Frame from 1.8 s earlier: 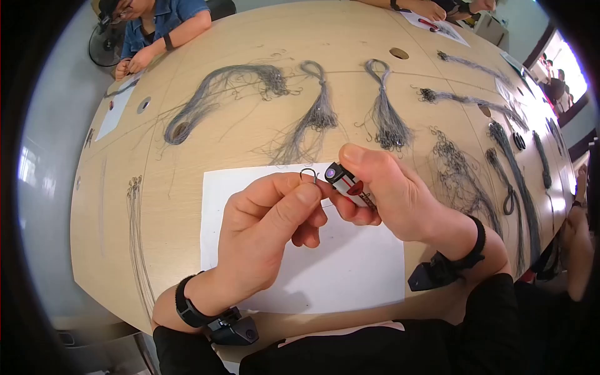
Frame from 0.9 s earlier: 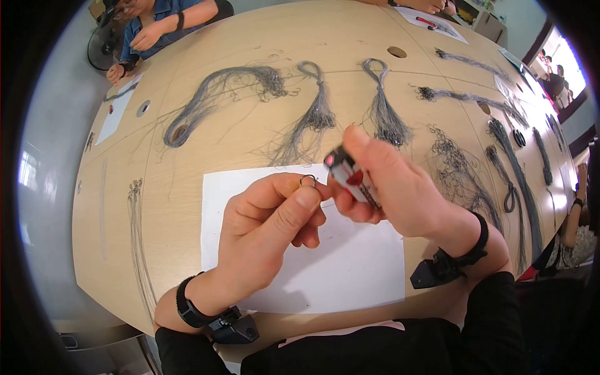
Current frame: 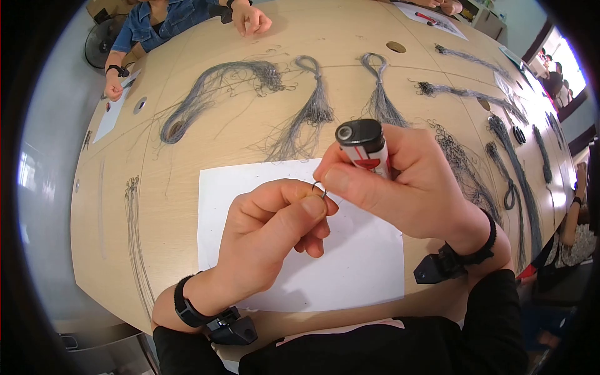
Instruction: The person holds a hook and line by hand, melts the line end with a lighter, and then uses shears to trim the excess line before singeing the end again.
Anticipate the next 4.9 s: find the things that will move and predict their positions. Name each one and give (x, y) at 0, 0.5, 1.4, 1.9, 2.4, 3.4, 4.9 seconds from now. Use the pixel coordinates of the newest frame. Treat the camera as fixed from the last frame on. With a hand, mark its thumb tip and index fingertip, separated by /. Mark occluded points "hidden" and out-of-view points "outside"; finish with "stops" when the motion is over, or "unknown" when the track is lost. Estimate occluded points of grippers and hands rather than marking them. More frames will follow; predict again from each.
white and red lighter: (367, 155) (367, 151) (360, 159) (360, 157) (362, 155) (348, 164) (355, 143)
fish hook with gray line: (320, 188) (322, 186) (326, 195) (324, 193) (326, 196) hidden (308, 168)
left hand: (311, 201)/(326, 205) (314, 196)/(328, 201) (322, 206)/(332, 202) (323, 207)/(328, 199) (321, 210)/(324, 202) (312, 195)/(316, 190) (305, 182)/(312, 174)
right hand: (340, 180)/(339, 182) (338, 178)/(341, 182) (341, 188)/(348, 191) (337, 182)/(344, 187) (336, 181)/(341, 185) (334, 181)/(335, 166) (326, 166)/(328, 152)

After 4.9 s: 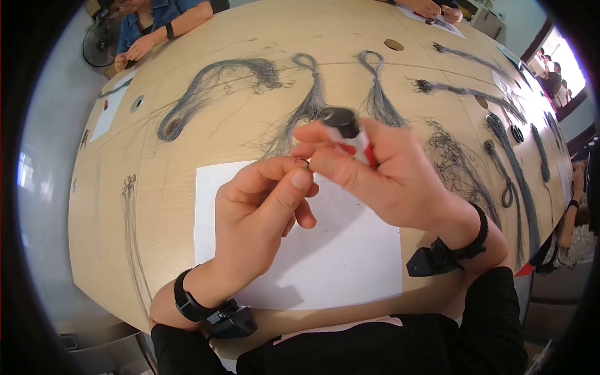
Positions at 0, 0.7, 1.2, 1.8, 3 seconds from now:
white and red lighter: (352, 139) (384, 101) (360, 225) (349, 185) (336, 190)
right hand: (323, 162)/(325, 148) (362, 120)/(366, 121) (345, 257)/(346, 242) (334, 210)/(341, 199) (344, 200)/(353, 186)

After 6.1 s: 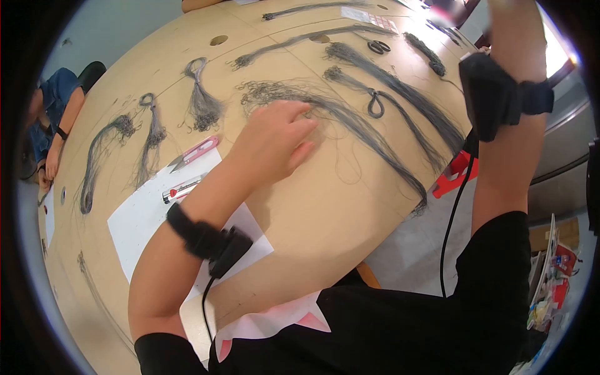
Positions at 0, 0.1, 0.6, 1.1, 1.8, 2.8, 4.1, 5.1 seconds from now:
fish hook with gray line: hidden hidden (302, 90) (288, 15) (255, 60) (234, 88) hidden (55, 210)
left hand: (306, 146)/(311, 121) (282, 157)/(290, 135) (173, 210)/(167, 184) (175, 214)/(171, 190) (179, 216)/(179, 191) (180, 211)/(178, 191) (180, 217)/(177, 196) (48, 230)/(48, 197)

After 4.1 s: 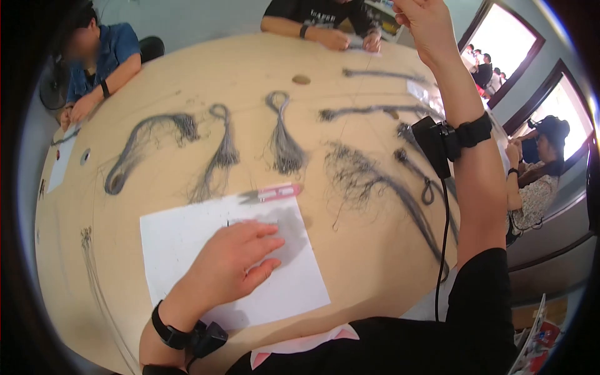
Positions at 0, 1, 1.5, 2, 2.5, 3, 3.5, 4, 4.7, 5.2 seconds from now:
fish hook with gray line: hidden (153, 237) (189, 220) (201, 221) (208, 198) (203, 212) (205, 222) (210, 218) (215, 221) (209, 217)
left hand: (272, 261)/(278, 242) (121, 253)/(132, 205) (175, 220)/(179, 220) (185, 215)/(191, 218) (214, 229)/(217, 220) (195, 222)/(199, 210) (188, 218)/(201, 220) (195, 220)/(206, 219) (198, 221)/(212, 220) (208, 222)/(218, 221)
right hand: outside (167, 249)/(172, 196) (205, 235)/(206, 225) (221, 206)/(223, 203) (222, 208)/(226, 209) (219, 219)/(222, 217) (236, 211)/(229, 206) (237, 214)/(223, 212) (231, 217)/(228, 213) (231, 218)/(226, 217)

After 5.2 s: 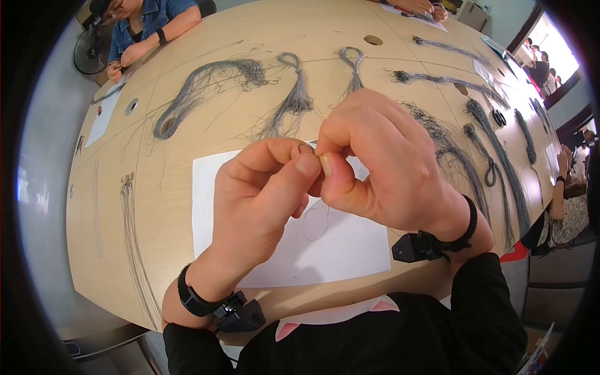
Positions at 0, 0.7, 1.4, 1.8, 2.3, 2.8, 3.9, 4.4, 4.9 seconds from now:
pink thread shears: hidden hidden hidden hidden hidden hidden (333, 145) (339, 101) (333, 136)
fish hook with gray line: (307, 149) (312, 149) (312, 150) (311, 151) (308, 151) (304, 151) (271, 136) stops
left hand: (305, 155)/(314, 157) (310, 164)/(315, 158) (308, 157)/(315, 162) (310, 163)/(318, 157) (312, 163)/(317, 157) (308, 160)/(314, 158) (271, 142)/(284, 151) (271, 141)/(280, 152) (273, 149)/(287, 135)
right hand: (335, 153)/(336, 147) (346, 154)/(344, 147) (337, 153)/(344, 148) (344, 153)/(342, 149) (333, 149)/(337, 144) (334, 152)/(335, 149) (349, 139)/(347, 139) (341, 95)/(345, 97) (321, 170)/(321, 105)

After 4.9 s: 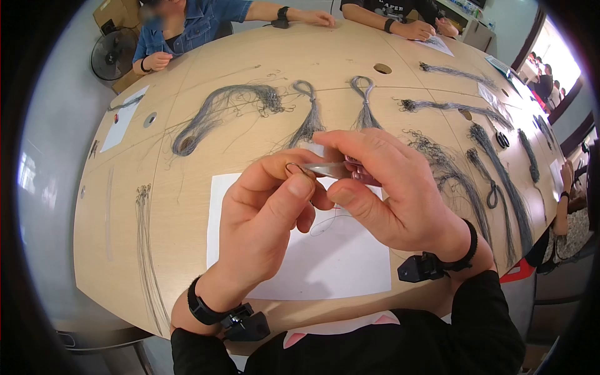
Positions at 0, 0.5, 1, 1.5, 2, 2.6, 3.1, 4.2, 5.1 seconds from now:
pink thread shears: (345, 169) (341, 184) (341, 185) (340, 185) (339, 184) (362, 186) (366, 184) (361, 197) (368, 187)
fish hook with gray line: (294, 169) (302, 175) (302, 178) (302, 179) (309, 183) (317, 187) (315, 184) (311, 204) (334, 182)
left hand: (297, 178)/(308, 166) (302, 187)/(316, 174) (305, 189)/(320, 173) (305, 188)/(318, 175) (306, 187)/(318, 174) (321, 197)/(326, 189) (322, 198)/(326, 186) (336, 212)/(340, 199) (332, 207)/(336, 196)
right hand: (335, 196)/(337, 144) (322, 203)/(327, 156) (325, 206)/(325, 162) (327, 209)/(323, 167) (327, 208)/(321, 168) (352, 201)/(338, 164) (356, 198)/(344, 157) (346, 205)/(347, 165) (353, 198)/(355, 157)

